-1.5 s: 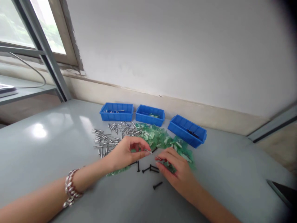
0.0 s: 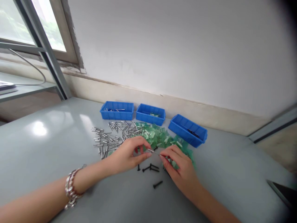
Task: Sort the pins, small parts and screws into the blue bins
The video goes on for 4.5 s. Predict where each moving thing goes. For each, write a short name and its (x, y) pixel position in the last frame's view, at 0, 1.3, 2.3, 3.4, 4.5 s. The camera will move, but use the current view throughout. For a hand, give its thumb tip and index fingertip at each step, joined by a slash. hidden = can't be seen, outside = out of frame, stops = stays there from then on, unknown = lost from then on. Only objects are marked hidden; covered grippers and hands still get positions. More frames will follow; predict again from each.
silver metal pin: (151, 151) (148, 149) (110, 110) hidden hidden
left hand: (151, 154)/(151, 151) (147, 149)/(148, 149) (110, 108)/(109, 106) (122, 133)/(124, 133) (134, 138)/(133, 139)

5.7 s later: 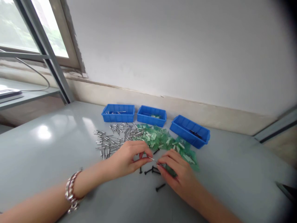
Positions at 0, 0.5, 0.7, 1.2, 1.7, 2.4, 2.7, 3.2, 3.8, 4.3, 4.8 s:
silver metal pin: (152, 159) (152, 160) (152, 160) (153, 160) (152, 160) (153, 159) (153, 158) (147, 144) (105, 110) (106, 112) (107, 113)
left hand: (151, 160)/(151, 160) (149, 164)/(151, 160) (150, 164)/(149, 162) (149, 163)/(149, 162) (150, 162)/(150, 162) (149, 160)/(151, 160) (149, 159)/(150, 159) (144, 143)/(143, 145) (105, 110)/(104, 111) (106, 113)/(105, 113) (106, 114)/(107, 113)
right hand: (161, 165)/(158, 167) (162, 163)/(158, 165) (163, 163)/(158, 165) (163, 163)/(158, 165) (162, 163)/(158, 164) (161, 162)/(158, 161) (162, 162)/(159, 161) (166, 159)/(161, 159) (166, 160)/(160, 160) stops

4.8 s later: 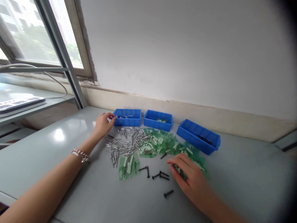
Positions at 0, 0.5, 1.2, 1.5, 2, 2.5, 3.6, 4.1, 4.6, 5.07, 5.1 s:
silver metal pin: hidden hidden hidden hidden hidden (134, 130) (162, 162) stops
left hand: (115, 118)/(115, 117) (115, 119)/(116, 117) (126, 133)/(129, 133) (122, 136)/(129, 136) (128, 133)/(130, 135) (134, 131)/(134, 131) (159, 163)/(160, 160) stops

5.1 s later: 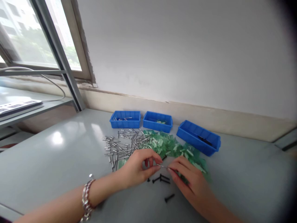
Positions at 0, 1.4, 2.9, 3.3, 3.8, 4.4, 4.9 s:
silver metal pin: (162, 166) (162, 166) (161, 166) (161, 166) (161, 166) (161, 166) (135, 125)
left hand: (159, 168)/(161, 164) (159, 168)/(160, 168) (159, 168)/(160, 167) (158, 168)/(160, 168) (159, 168)/(159, 167) (158, 167)/(159, 167) (134, 127)/(134, 128)
right hand: (172, 171)/(167, 174) (172, 171)/(166, 171) (171, 171)/(167, 170) (171, 171)/(166, 172) (171, 170)/(166, 172) (170, 171)/(166, 172) (172, 169)/(167, 165)

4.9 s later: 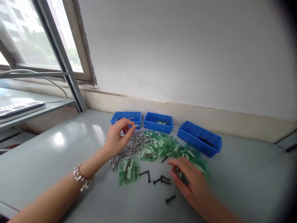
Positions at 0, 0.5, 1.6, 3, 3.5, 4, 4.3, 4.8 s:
silver metal pin: (136, 126) (117, 118) (117, 120) hidden hidden hidden hidden hidden
silver metal pin: hidden hidden hidden (134, 132) (161, 168) stops
left hand: (135, 128)/(134, 129) (117, 119)/(116, 119) (117, 121)/(117, 118) (133, 132)/(133, 133) (161, 165)/(158, 165) (163, 167)/(161, 166) (163, 166)/(159, 166) (160, 170)/(160, 169)
right hand: (173, 170)/(167, 166) (172, 172)/(166, 169) (172, 174)/(166, 170) (171, 174)/(166, 176) (168, 178)/(164, 173) (169, 176)/(166, 179) (170, 174)/(166, 178) (171, 173)/(167, 177)

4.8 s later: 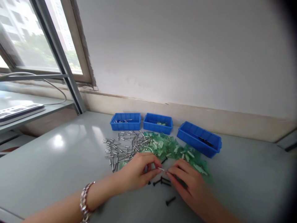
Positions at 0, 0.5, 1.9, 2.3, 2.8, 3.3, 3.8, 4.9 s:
right hand: (171, 174)/(167, 178) (170, 175)/(165, 172) (170, 174)/(167, 175) stops

